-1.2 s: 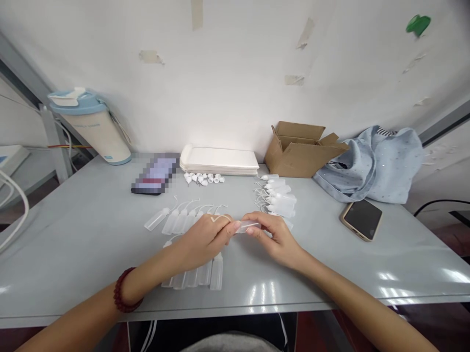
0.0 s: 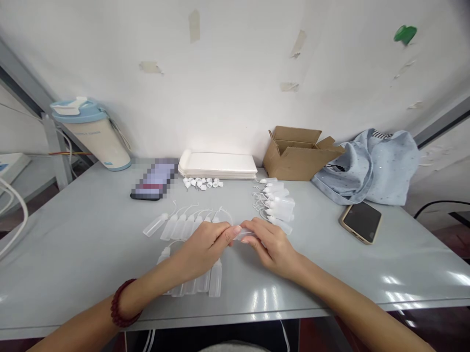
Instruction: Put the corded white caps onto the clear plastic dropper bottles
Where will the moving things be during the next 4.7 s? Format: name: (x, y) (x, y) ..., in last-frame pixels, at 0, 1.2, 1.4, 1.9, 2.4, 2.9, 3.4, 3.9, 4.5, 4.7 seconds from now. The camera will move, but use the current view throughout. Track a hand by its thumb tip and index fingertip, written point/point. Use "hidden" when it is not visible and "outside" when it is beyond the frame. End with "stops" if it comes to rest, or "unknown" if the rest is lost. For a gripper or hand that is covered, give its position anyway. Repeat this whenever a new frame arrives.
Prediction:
clear plastic dropper bottle: (245, 234) (282, 226) (282, 226) (282, 226) (282, 226) (282, 226) (282, 226) (282, 226) hidden hidden
clear plastic dropper bottle: (215, 279) (215, 279) (215, 279) (215, 279) (222, 272) (241, 240) (244, 231) (242, 236) (244, 230) (243, 228)
small white needle cap: hidden (203, 187) (204, 189) (212, 198) (219, 206) (220, 208) (228, 219) (230, 229) stops
left hand: (237, 227)/(222, 251) (200, 190)/(204, 189) (202, 189)/(205, 193) (211, 201)/(211, 199) (216, 209)/(217, 207) (222, 212)/(220, 211) (234, 221)/(232, 224) (233, 225)/(223, 242) (233, 231)/(234, 236) (236, 229)/(236, 235)
right hand: (245, 236)/(239, 235) (277, 191)/(271, 186) (277, 193)/(270, 188) (252, 225)/(245, 220) (222, 298)/(217, 286) (237, 248)/(241, 252) (245, 237)/(251, 235) (241, 242)/(247, 236) (245, 222)/(240, 233) (246, 221)/(240, 230)

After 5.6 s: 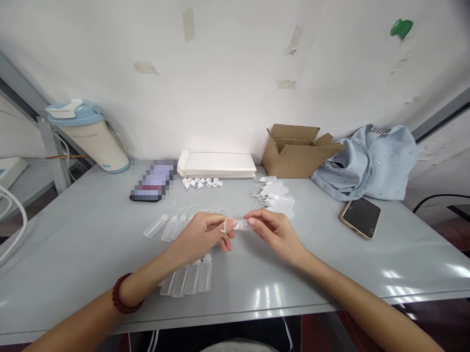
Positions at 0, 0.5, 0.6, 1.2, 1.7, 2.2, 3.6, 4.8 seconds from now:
clear plastic dropper bottle: (245, 225) (244, 226) (243, 226) (244, 228) (244, 224) (245, 228) (268, 205) hidden
small white needle cap: (236, 225) (236, 227) (234, 226) (232, 228) (234, 224) (234, 228) (259, 203) hidden
left hand: (239, 224)/(235, 240) (234, 231)/(240, 232) (237, 229)/(239, 234) (237, 221)/(229, 245) (238, 225)/(234, 243) (235, 223)/(229, 248) (182, 196)/(194, 187) (187, 196)/(191, 196)
right hand: (250, 219)/(244, 224) (248, 219)/(242, 226) (247, 221)/(243, 226) (248, 231)/(242, 224) (251, 223)/(244, 224) (251, 228)/(242, 227) (267, 207)/(260, 204) (231, 242)/(222, 236)

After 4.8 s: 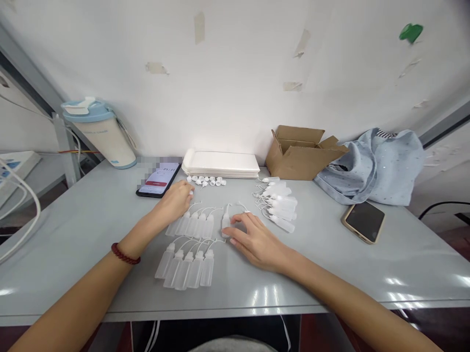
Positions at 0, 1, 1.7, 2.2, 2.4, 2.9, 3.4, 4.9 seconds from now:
clear plastic dropper bottle: (226, 224) (237, 214) (240, 221) (239, 222) (238, 220) (243, 222) (244, 227) (247, 228)
small white needle cap: (190, 192) (223, 212) (230, 217) (230, 217) (230, 215) (233, 217) (235, 223) (236, 225)
left hand: (191, 193)/(195, 193) (227, 213)/(227, 212) (232, 216)/(232, 222) (233, 215)/(234, 223) (233, 212)/(231, 224) (233, 220)/(236, 222) (235, 219)/(226, 234) (236, 229)/(239, 226)
right hand: (233, 239)/(224, 234) (246, 222)/(245, 223) (245, 226)/(244, 221) (246, 220)/(246, 219) (247, 221)/(247, 220) (247, 217)/(247, 218) stops

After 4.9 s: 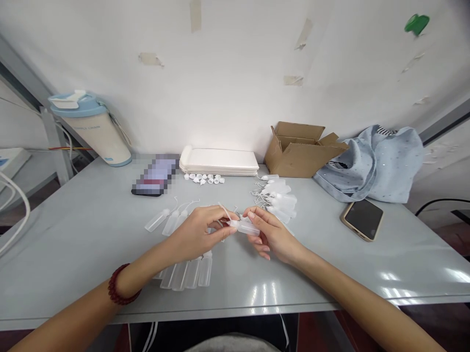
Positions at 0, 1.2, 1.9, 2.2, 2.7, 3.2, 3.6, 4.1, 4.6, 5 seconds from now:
clear plastic dropper bottle: (246, 227) (243, 226) (245, 228) (247, 231) (247, 233) (247, 231) (246, 223) (258, 210) (256, 214) (256, 214)
small white needle cap: (234, 224) (236, 225) (237, 228) (237, 230) (238, 234) (239, 228) (239, 223) (248, 208) stops
left hand: (234, 228)/(238, 225) (237, 228)/(233, 237) (239, 227)/(226, 248) (244, 227)/(232, 252) (240, 238)/(228, 251) (241, 230)/(227, 255) (235, 223)/(228, 230) (198, 186)/(209, 184) (203, 189)/(209, 187) (199, 189)/(207, 191)
right hand: (247, 213)/(246, 221) (247, 221)/(244, 235) (247, 230)/(237, 227) (246, 238)/(236, 230) (244, 229)/(240, 240) (247, 228)/(247, 231) (248, 218)/(251, 226) (255, 207)/(255, 205) (231, 252)/(224, 244) (214, 295)/(204, 274)

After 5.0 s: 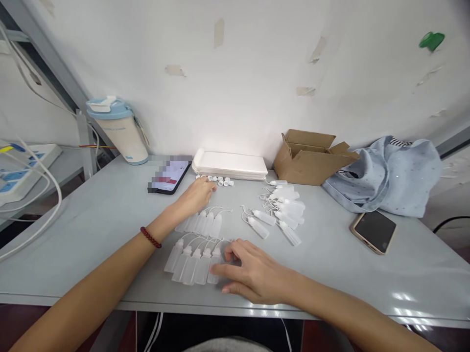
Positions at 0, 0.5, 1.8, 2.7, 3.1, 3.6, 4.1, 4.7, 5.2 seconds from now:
clear plastic dropper bottle: (214, 266) (231, 259) (248, 233) (255, 230) (259, 232) (258, 232) (256, 228) (257, 224) (259, 228)
small white needle cap: (214, 188) (220, 194) (242, 222) (246, 227) (248, 229) (248, 230) (248, 226) (248, 223) (250, 228)
left hand: (210, 190)/(216, 192) (219, 196)/(224, 192) (243, 225)/(246, 221) (246, 227)/(249, 231) (244, 228)/(242, 241) (248, 225)/(240, 241) (247, 228)/(246, 235) (248, 220)/(239, 243) (248, 233)/(246, 240)
right hand: (222, 292)/(212, 272) (224, 283)/(228, 271) (253, 250)/(254, 247) (252, 230)/(257, 232) (252, 233)/(258, 233) (251, 232)/(256, 229) (257, 222)/(259, 240) (257, 230)/(251, 221) (261, 224)/(255, 233)

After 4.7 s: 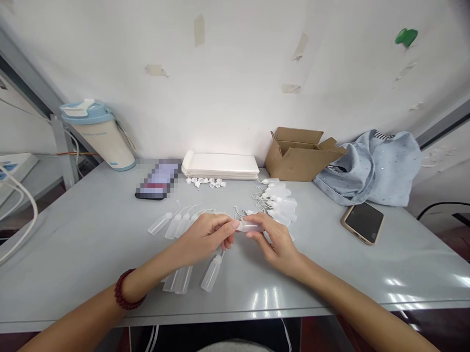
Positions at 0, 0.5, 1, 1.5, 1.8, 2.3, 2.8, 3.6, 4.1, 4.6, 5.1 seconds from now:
clear plastic dropper bottle: (248, 226) (250, 230) (250, 224) (257, 216) stops
clear plastic dropper bottle: (211, 274) (211, 274) (211, 274) (211, 274) (211, 274) (223, 280) (224, 275) (237, 236) (242, 238) (245, 228) (243, 228)
small white needle cap: (239, 225) (241, 230) (239, 223) (250, 213) stops
small white needle cap: hidden hidden (189, 180) (189, 180) (188, 183) (187, 188) (194, 188) (233, 226) (233, 232) (236, 224) (235, 225)
left hand: (239, 222)/(231, 246) (239, 235)/(238, 243) (236, 224)/(237, 228) (184, 187)/(190, 178) (183, 186)/(193, 179) (186, 189)/(193, 185) (194, 190)/(198, 189) (235, 224)/(233, 225) (235, 230)/(230, 238) (238, 226)/(236, 224) (237, 221)/(231, 238)
right hand: (250, 231)/(243, 223) (252, 225)/(247, 234) (250, 225)/(245, 220) (262, 212)/(258, 207) (236, 252)/(227, 242) (222, 284)/(216, 268) (220, 305)/(222, 290) (242, 251)/(231, 253) (246, 249)/(236, 249) (253, 237)/(240, 244) (255, 239)/(239, 244)

